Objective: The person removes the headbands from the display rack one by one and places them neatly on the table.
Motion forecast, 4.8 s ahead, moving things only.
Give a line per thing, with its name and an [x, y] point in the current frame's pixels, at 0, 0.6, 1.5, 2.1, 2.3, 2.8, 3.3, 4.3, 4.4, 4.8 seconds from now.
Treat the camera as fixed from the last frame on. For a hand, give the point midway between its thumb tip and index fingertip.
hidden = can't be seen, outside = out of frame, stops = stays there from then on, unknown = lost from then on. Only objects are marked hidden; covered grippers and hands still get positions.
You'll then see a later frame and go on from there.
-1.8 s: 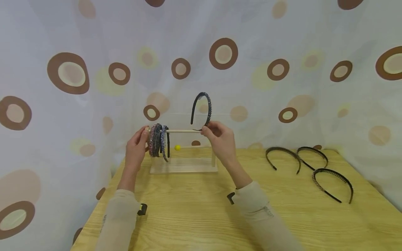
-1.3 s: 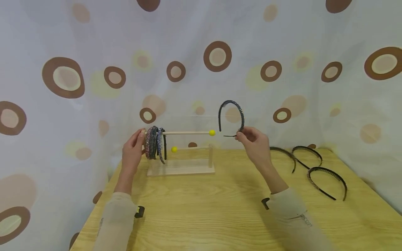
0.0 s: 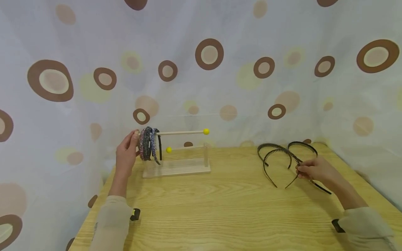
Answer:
dark blue beaded toothed headband: [281, 165] [286, 176] stops
right hand: [297, 165] [301, 172] [303, 171] [302, 168] [300, 160] [276, 145] [227, 147] [168, 155] [165, 155] [159, 157]

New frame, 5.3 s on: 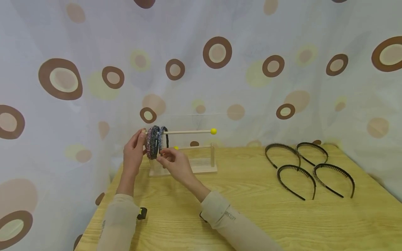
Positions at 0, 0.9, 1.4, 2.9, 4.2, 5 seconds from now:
blue and silver rhinestone headband: [163, 142] [164, 140] [163, 141] [190, 107] [252, 141] [253, 154]
right hand: [165, 154] [170, 154] [172, 151] [203, 122] [268, 143] [270, 150]

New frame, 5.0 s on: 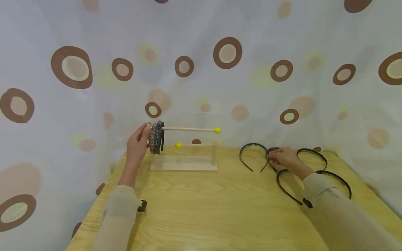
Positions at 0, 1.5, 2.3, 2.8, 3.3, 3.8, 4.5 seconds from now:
right hand: [271, 153] [266, 145] [214, 142] [184, 140] [166, 142] [164, 143] [168, 139]

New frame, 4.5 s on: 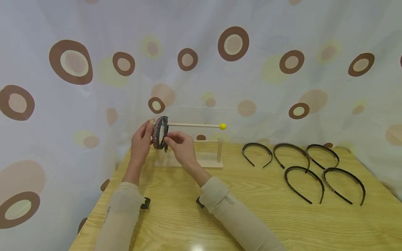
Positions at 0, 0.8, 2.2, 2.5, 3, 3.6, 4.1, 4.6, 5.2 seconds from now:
dark teal beaded toothed headband: [165, 132] [173, 119] [208, 107] [225, 115] [256, 132] [266, 172] [267, 180] [268, 181] [265, 185]
right hand: [171, 136] [179, 124] [222, 114] [241, 119] [273, 133] [283, 162] [284, 169] [283, 169] [283, 165]

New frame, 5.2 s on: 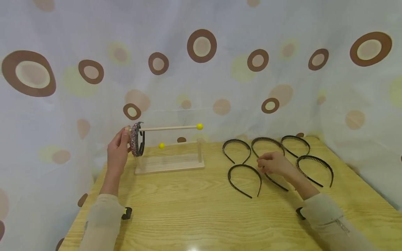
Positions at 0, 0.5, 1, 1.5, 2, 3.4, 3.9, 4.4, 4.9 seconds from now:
dark gray beaded toothed headband: [139, 139] [139, 139] [139, 139] [139, 139] [139, 139] [143, 138] [150, 126] [157, 122] [175, 120]
right hand: [260, 158] [242, 151] [204, 148] [169, 142] [151, 145] [147, 141] [157, 127] [169, 120] [192, 118]

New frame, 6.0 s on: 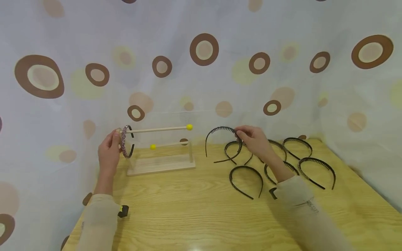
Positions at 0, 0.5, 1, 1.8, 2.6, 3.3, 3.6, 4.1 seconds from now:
dark gray beaded toothed headband: [224, 143] [215, 149] [214, 153] [212, 155] stops
right hand: [237, 131] [224, 134] [222, 138] [221, 142] [213, 132] [162, 141] [143, 152] [127, 154]

